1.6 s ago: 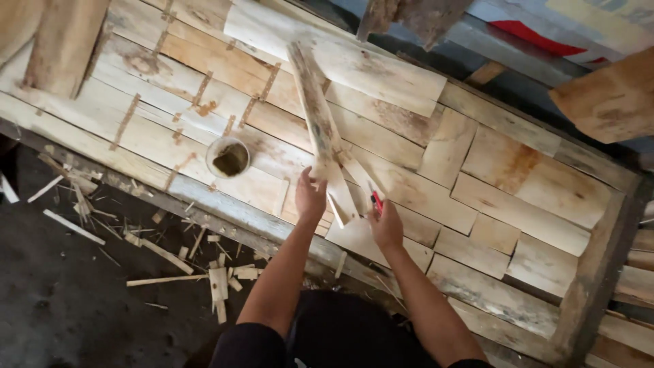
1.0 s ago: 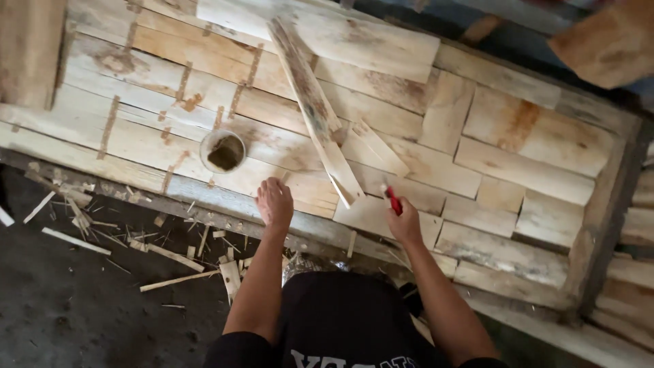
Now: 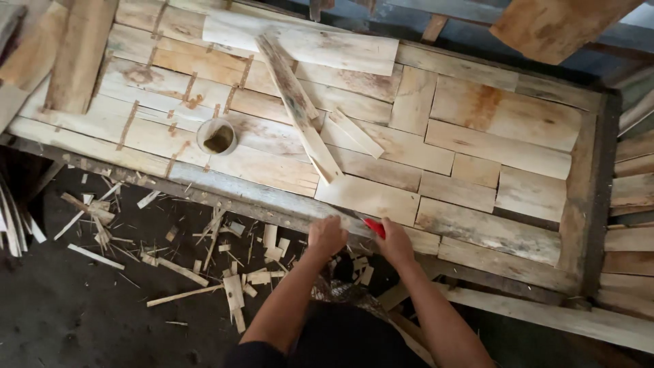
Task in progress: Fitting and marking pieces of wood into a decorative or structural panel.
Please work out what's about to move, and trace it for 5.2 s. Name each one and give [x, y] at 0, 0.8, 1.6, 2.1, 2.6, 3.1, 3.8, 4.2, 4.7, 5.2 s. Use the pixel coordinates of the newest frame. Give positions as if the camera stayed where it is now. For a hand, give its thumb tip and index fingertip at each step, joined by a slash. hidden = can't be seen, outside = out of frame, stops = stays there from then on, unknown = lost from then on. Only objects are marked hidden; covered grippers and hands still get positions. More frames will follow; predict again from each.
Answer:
red utility knife: [372, 226] [373, 185] [389, 164] [447, 201] [534, 234] [565, 238] [574, 237] stops
short narrow veneer strip: [356, 133] [356, 133] [358, 144] [413, 194] [493, 227] [510, 225] [522, 222] stops
small pale wood scrap: [332, 212] [325, 199] hidden hidden hidden hidden hidden hidden hidden hidden
left hand: [343, 229]/[336, 227] [332, 201]/[329, 196] [330, 168]/[327, 163] [383, 180]/[381, 179] [456, 217]/[452, 211] [476, 217]/[474, 211] [492, 213]/[494, 206] [492, 215]/[493, 206] [492, 218]/[495, 211] [492, 221]/[495, 211]
right hand: [373, 234]/[381, 225] [371, 190]/[375, 189] [383, 166]/[389, 166] [438, 206]/[438, 206] [523, 234]/[524, 232] [547, 239]/[551, 233] [558, 238]/[560, 233] stops

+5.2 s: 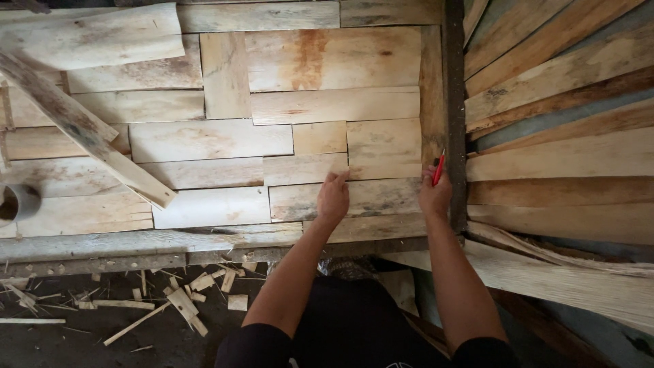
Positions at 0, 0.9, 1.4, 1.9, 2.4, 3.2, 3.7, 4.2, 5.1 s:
red utility knife: [438, 170] [431, 164] [333, 197] [313, 200] [310, 198] [374, 177] [371, 175] [374, 175] [365, 168]
left hand: [344, 186]/[348, 172] [341, 191]/[341, 176] [303, 207]/[286, 185] [299, 215]/[287, 189] [300, 215]/[289, 190] [347, 206]/[345, 182] [347, 204]/[346, 180] [368, 208]/[366, 181] [368, 207]/[364, 175]
right hand: [428, 174]/[430, 167] [418, 167]/[431, 162] [334, 204]/[334, 187] [317, 211]/[315, 192] [316, 212]/[313, 191] [372, 185]/[377, 173] [371, 182]/[374, 173] [376, 181]/[377, 170] [377, 169]/[365, 161]

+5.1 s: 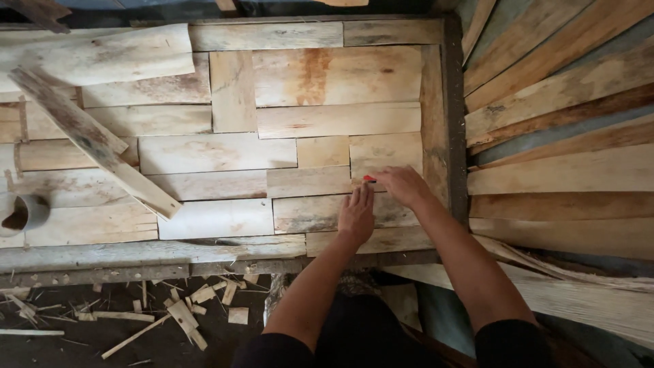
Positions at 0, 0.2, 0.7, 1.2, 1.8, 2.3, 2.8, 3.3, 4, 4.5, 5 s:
red utility knife: [370, 179] [370, 179] [367, 178] [369, 179] [369, 178] [380, 177] [398, 177] [400, 178] [422, 175] [424, 172] [406, 177]
right hand: [382, 180]/[370, 172] [383, 180]/[370, 173] [384, 179]/[366, 174] [384, 179]/[369, 173] [388, 177]/[370, 171] [390, 178]/[382, 173] [413, 180]/[400, 171] [410, 181]/[400, 174] [436, 177]/[428, 173] [443, 176]/[428, 169] [414, 181]/[409, 179]

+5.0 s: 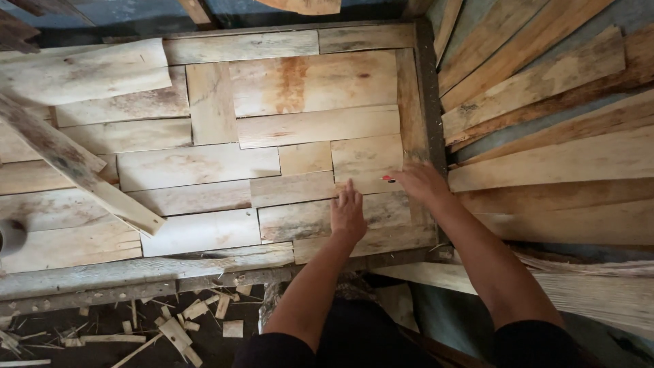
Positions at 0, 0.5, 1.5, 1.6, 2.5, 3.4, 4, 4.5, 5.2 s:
red utility knife: [389, 178] [385, 178] [390, 178] [396, 176] [393, 177] [391, 177] [401, 176] [414, 175] [396, 179]
left hand: [362, 222]/[354, 192] [364, 222]/[354, 191] [361, 218]/[354, 190] [362, 219]/[354, 189] [361, 213]/[360, 181] [361, 211]/[360, 180] stops
right hand: [397, 181]/[393, 179] [396, 180]/[387, 173] [398, 177]/[393, 173] [408, 176]/[399, 175] [403, 179]/[394, 176] [401, 179]/[397, 177] [409, 178]/[403, 178] [430, 183]/[418, 175] [408, 182]/[399, 179]

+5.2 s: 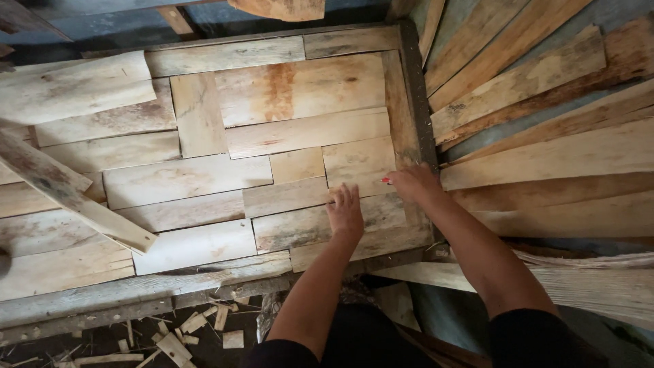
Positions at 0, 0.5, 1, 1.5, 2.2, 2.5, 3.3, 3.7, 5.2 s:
red utility knife: [387, 181] [390, 180] [397, 179] [408, 178] [408, 179] [395, 177] [408, 196] [366, 220] [374, 238]
short narrow veneer strip: [366, 189] [363, 189] [362, 189] [362, 189] [364, 192] [366, 192] [374, 251] stops
left hand: [355, 211]/[353, 184] [356, 216]/[353, 185] [355, 218]/[352, 185] [357, 219]/[352, 185] [354, 216]/[352, 186] [359, 215]/[353, 186] [353, 226]/[344, 232] [332, 207]/[331, 191] [333, 198]/[331, 195]
right hand: [400, 183]/[391, 181] [399, 178]/[394, 181] [409, 180]/[406, 184] [419, 184]/[415, 181] [406, 177]/[409, 181] [398, 181]/[402, 181] [411, 202]/[408, 196] [374, 222]/[376, 219] [358, 198]/[356, 192]

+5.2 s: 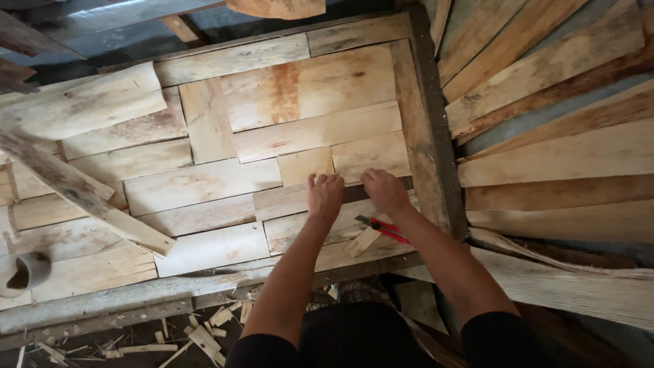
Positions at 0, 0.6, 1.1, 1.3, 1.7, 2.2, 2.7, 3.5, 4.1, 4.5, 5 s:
red utility knife: [384, 228] [384, 228] [384, 228] [384, 228] [373, 218] [395, 195] hidden hidden hidden hidden hidden
left hand: [342, 187]/[340, 184] [348, 197]/[343, 191] [351, 194]/[349, 177] [351, 195]/[350, 177] [360, 191]/[348, 176] [351, 188]/[347, 179] stops
right hand: [367, 186]/[365, 180] [365, 192]/[365, 185] [366, 192]/[367, 185] [377, 190]/[380, 180] [375, 228]/[379, 214] [400, 205]/[392, 184] [410, 183]/[397, 172] [405, 183]/[387, 174] [403, 186]/[387, 176] [410, 185]/[391, 175] [421, 180]/[412, 173]

